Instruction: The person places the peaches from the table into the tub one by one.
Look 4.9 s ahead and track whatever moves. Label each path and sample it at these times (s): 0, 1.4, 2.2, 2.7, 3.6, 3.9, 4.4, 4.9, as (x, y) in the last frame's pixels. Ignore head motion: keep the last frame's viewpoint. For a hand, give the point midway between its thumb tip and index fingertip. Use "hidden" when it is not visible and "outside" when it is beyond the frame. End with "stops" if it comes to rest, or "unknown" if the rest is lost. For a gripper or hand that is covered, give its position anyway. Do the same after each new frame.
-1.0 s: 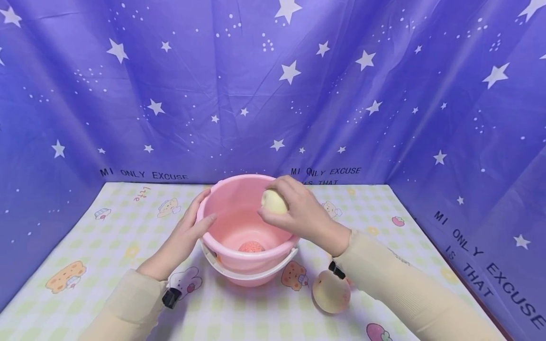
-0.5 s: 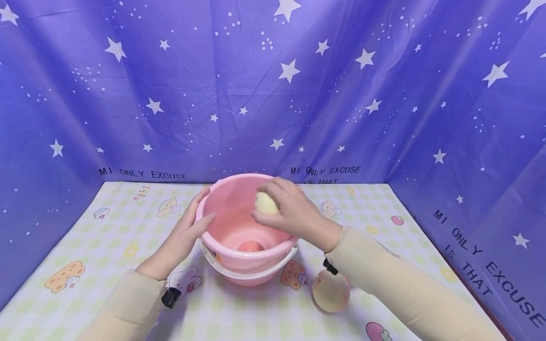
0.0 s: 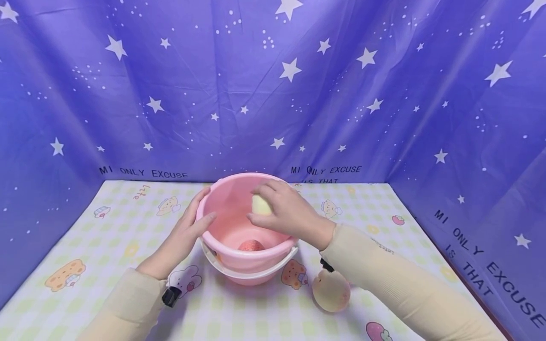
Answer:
yellow-pink peach: (264, 206) (248, 207) (250, 230) (233, 238) stops
right hand: (256, 205) (242, 206) (245, 205) (249, 205) (264, 209) (267, 210) (271, 212) (276, 217)

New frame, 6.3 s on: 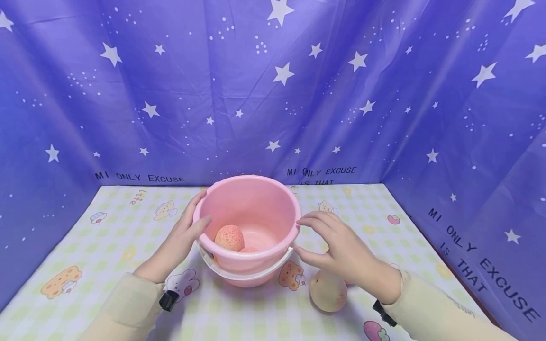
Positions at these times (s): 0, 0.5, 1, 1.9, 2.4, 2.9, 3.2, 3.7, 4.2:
right hand: (304, 237) (311, 245) (310, 258) (313, 274) (312, 283) (313, 290) (314, 293) (314, 296) (313, 298)

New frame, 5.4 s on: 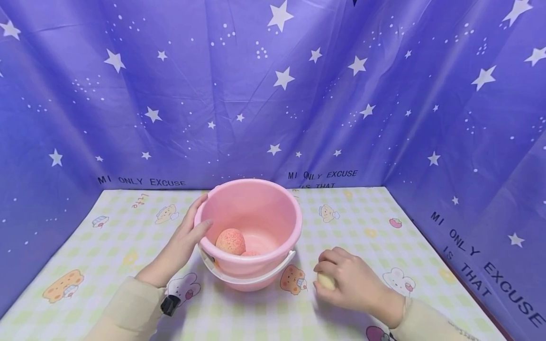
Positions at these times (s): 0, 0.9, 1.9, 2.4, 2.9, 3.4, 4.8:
yellow-pink peach: (331, 281) (329, 273) (328, 265) (328, 261) (328, 256) (326, 251) (314, 238)
right hand: (323, 279) (321, 269) (320, 260) (319, 256) (319, 250) (317, 246) (305, 231)

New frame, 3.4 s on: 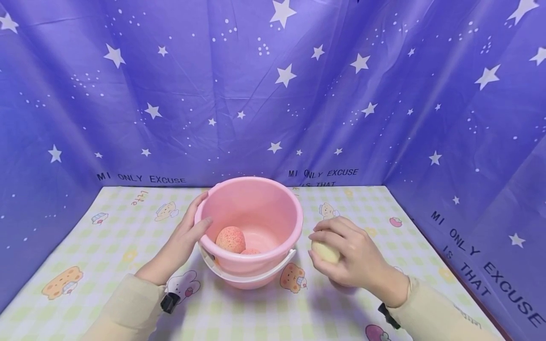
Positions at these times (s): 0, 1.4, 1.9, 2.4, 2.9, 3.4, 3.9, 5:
yellow-pink peach: (328, 251) (316, 237) (312, 230) (305, 223) (298, 219) (294, 216) (289, 214) (276, 215)
right hand: (318, 246) (307, 231) (304, 223) (297, 217) (291, 213) (287, 210) (282, 208) (269, 210)

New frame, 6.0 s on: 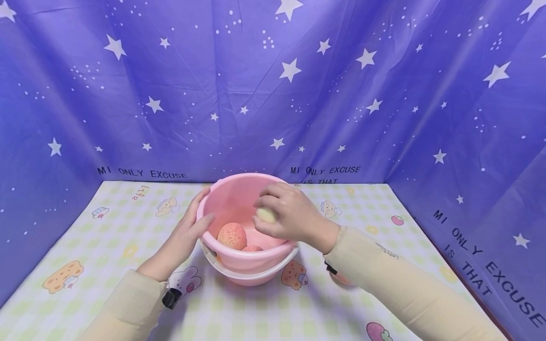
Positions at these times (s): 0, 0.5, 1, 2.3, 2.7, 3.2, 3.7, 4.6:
yellow-pink peach: (269, 215) (266, 214) (262, 213) (261, 229) stops
right hand: (262, 214) (260, 214) (256, 212) (251, 204) (253, 203) (262, 204) (271, 205) (292, 206)

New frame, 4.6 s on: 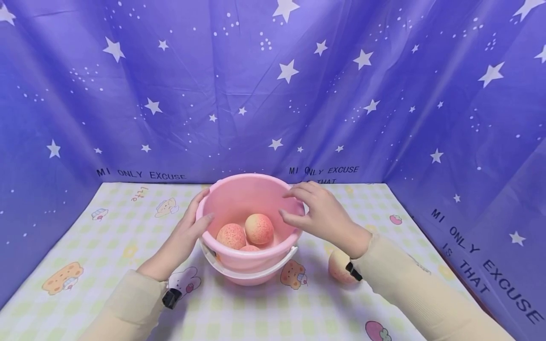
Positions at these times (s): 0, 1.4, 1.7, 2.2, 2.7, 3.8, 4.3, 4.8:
right hand: (290, 206) (311, 212) (315, 213) (320, 219) (323, 225) (332, 237) (334, 241) (336, 246)

